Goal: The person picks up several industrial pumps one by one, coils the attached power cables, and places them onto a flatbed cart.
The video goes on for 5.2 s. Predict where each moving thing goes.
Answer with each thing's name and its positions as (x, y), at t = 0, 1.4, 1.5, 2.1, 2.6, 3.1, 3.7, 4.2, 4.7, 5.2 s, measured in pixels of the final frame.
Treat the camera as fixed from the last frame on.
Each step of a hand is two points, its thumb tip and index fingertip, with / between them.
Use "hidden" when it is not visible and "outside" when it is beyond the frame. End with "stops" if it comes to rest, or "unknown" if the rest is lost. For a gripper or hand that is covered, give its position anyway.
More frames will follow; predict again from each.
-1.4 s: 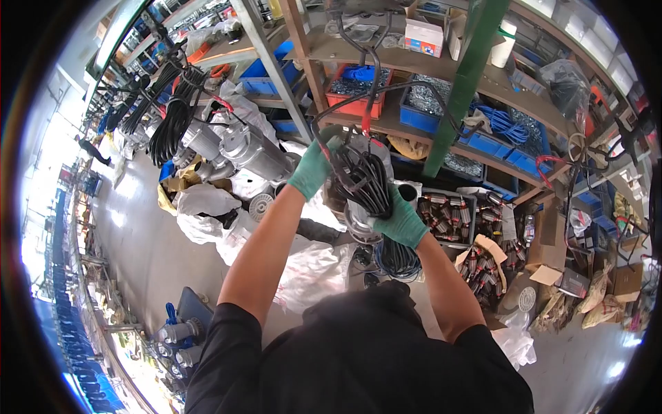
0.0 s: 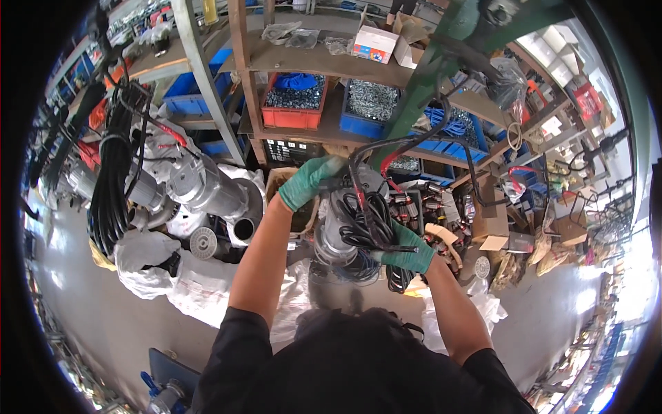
grey pump with black cable: (343, 219) (392, 233) (392, 241) (390, 262) (401, 277) (393, 270) (402, 274) (409, 279) (398, 287) (363, 300)
coiled black power cable: (374, 228) (416, 264) (426, 272) (464, 276) (456, 275) (434, 293) (457, 272) (493, 246) (432, 247) (415, 232)
left hand: (335, 165)/(348, 166) (380, 200)/(384, 210) (386, 210)/(388, 216) (384, 221)/(390, 217) (403, 249)/(401, 239) (390, 246)/(391, 241) (401, 245)/(397, 245) (404, 257)/(400, 249) (393, 266)/(388, 255) (351, 277)/(346, 265)
right hand: (372, 257)/(367, 227) (425, 298)/(417, 256) (440, 306)/(422, 264) (495, 295)/(450, 250) (474, 274)/(444, 254) (437, 318)/(430, 277) (469, 271)/(442, 264) (525, 220)/(498, 211) (419, 238)/(420, 205) (424, 196)/(403, 202)

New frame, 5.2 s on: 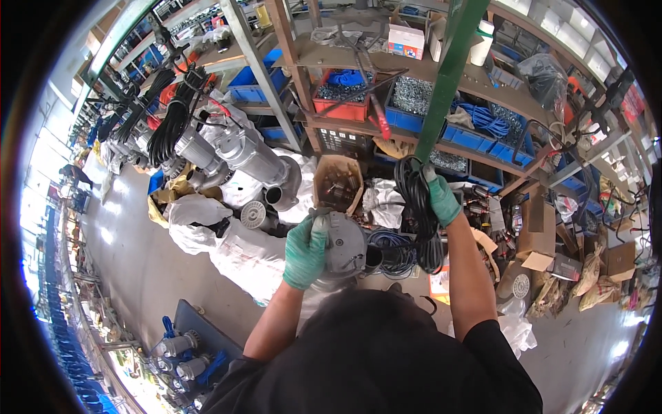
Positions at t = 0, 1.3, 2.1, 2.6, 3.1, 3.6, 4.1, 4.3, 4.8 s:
grey pump with black cable: (339, 248) (343, 192) (365, 190) (367, 200) (355, 187) (354, 173) (352, 178) (354, 189) (364, 217)
coiled black power cable: (419, 207) (416, 235) (431, 245) (449, 252) (404, 113) (338, 110) (293, 211) (292, 251) (291, 309)
left hand: (325, 218)/(333, 216) (331, 150)/(339, 166) (366, 143)/(367, 161) (367, 138)/(365, 159) (361, 130)/(357, 128) (333, 126)/(326, 117) (308, 222)/(301, 198) (306, 267)/(298, 250) (313, 321)/(295, 308)
right hand: (425, 169)/(412, 178) (429, 222)/(412, 213) (453, 234)/(440, 225) (489, 243)/(473, 220) (400, 108)/(400, 106) (366, 104)/(360, 102) (372, 148)/(370, 140) (367, 159)/(368, 147) (325, 303)/(314, 282)

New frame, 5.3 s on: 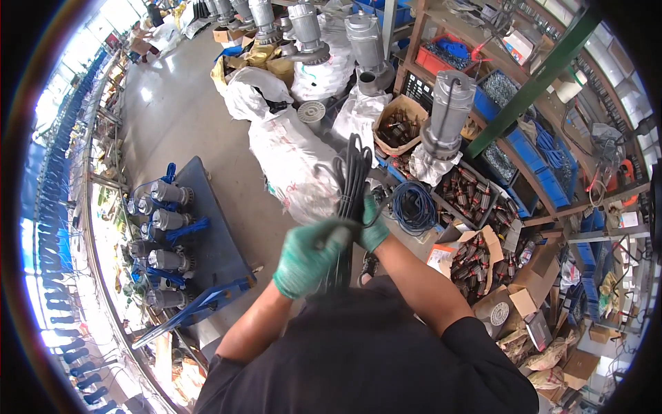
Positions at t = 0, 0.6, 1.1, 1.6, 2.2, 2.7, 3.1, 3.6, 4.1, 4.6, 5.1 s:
coiled black power cable: (348, 212) (302, 235) (318, 275) (327, 286) (345, 296) (371, 299) (388, 283) (390, 261) (409, 249) (407, 219) (423, 192)
left hand: (340, 232)/(337, 209) (293, 278)/(281, 249) (276, 295)/(286, 273) (295, 289)/(315, 282) (326, 292)/(353, 270) (353, 300)/(365, 292) (368, 286)/(387, 271) (380, 274)/(379, 261) (382, 250)/(409, 227) (391, 224)/(393, 237) (396, 179)/(427, 167)
right hand: (363, 181)/(337, 181) (369, 182)/(356, 179) (376, 198)/(365, 198) (383, 267)/(384, 254) (383, 299)/(376, 289) (376, 320)/(393, 300) (396, 303)/(390, 302) (414, 289)/(417, 260) (423, 268)/(411, 260) (430, 226)/(428, 199) (438, 222)/(421, 214)

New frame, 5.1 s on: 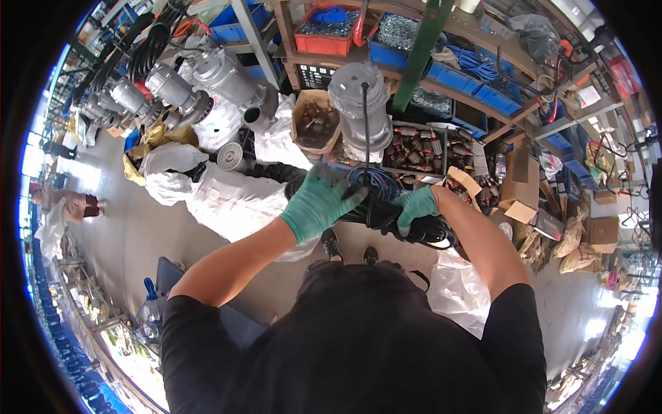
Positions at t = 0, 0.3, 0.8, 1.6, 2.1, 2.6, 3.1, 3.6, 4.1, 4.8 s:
coiled black power cable: (372, 212) (353, 195) (322, 219) (342, 16) (357, 21) (336, 19) (333, 12) (333, 12) hidden hidden
left hand: (339, 212)/(364, 186) (335, 221)/(350, 192) (431, 46)/(429, 12) (314, 52)/(320, 29) (310, 66)/(308, 42) (300, 142)/(304, 129) (273, 229)/(275, 222) (279, 356)/(274, 354) (236, 406)/(238, 408) (228, 412)/(225, 413)
right hand: (402, 234)/(383, 231) (386, 196)/(371, 164) (368, 213)/(367, 196) outside (383, 40)/(380, 22) (334, 41)/(336, 15) (384, 166)/(359, 149) (416, 219)/(416, 216) (362, 240)/(359, 239) (195, 308)/(197, 301)

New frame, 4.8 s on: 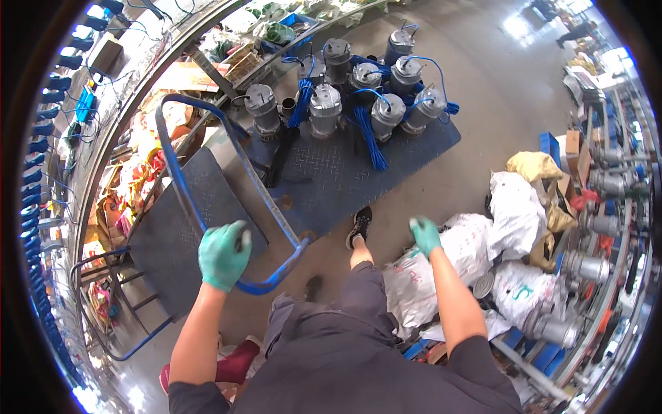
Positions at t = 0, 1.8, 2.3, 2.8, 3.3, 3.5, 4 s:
grey pump with blue cable: (386, 116) (396, 179) (355, 205) (387, 230) outside outside outside
coiled blue power cable: (367, 132) (362, 210) (335, 215) (345, 245) (394, 271) (373, 303) (412, 354)
left hand: (245, 235)/(244, 227) (246, 236)/(244, 231) (237, 239)/(239, 230) (247, 232)/(244, 228) (376, 294)/(388, 251) (397, 301)/(409, 284) (396, 350)/(412, 355)
right hand: (410, 223)/(413, 221) (411, 174)/(417, 182) (357, 233)/(365, 236) (408, 265)/(423, 275) unknown

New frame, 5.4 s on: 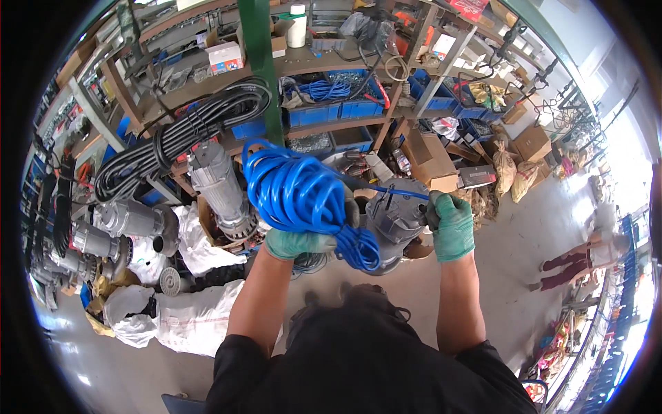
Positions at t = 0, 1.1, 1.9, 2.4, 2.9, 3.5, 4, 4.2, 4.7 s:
grey pump with blue cable: (393, 219) (407, 152) (380, 144) (368, 164) (328, 164) (343, 185) stops
coiled blue power cable: (305, 202) (428, 207) (408, 189) (380, 212) (297, 296) (300, 375) (341, 386) (368, 385) (387, 389)
left hand: (332, 250)/(346, 199) (421, 226)/(422, 197) (401, 204)/(400, 187) (383, 229)/(383, 203) (310, 306)/(299, 290) (318, 362)/(313, 352) (376, 367)/(369, 359) (359, 386)/(344, 379) (361, 389)/(353, 391)
right hand: (434, 193)/(431, 210) (438, 119)/(445, 134) (409, 103)/(412, 115) (394, 138)/(395, 154) (349, 188)/(350, 182) (334, 316)/(319, 321) (382, 366)/(362, 355) (399, 368)/(379, 360) (422, 368)/(401, 361)

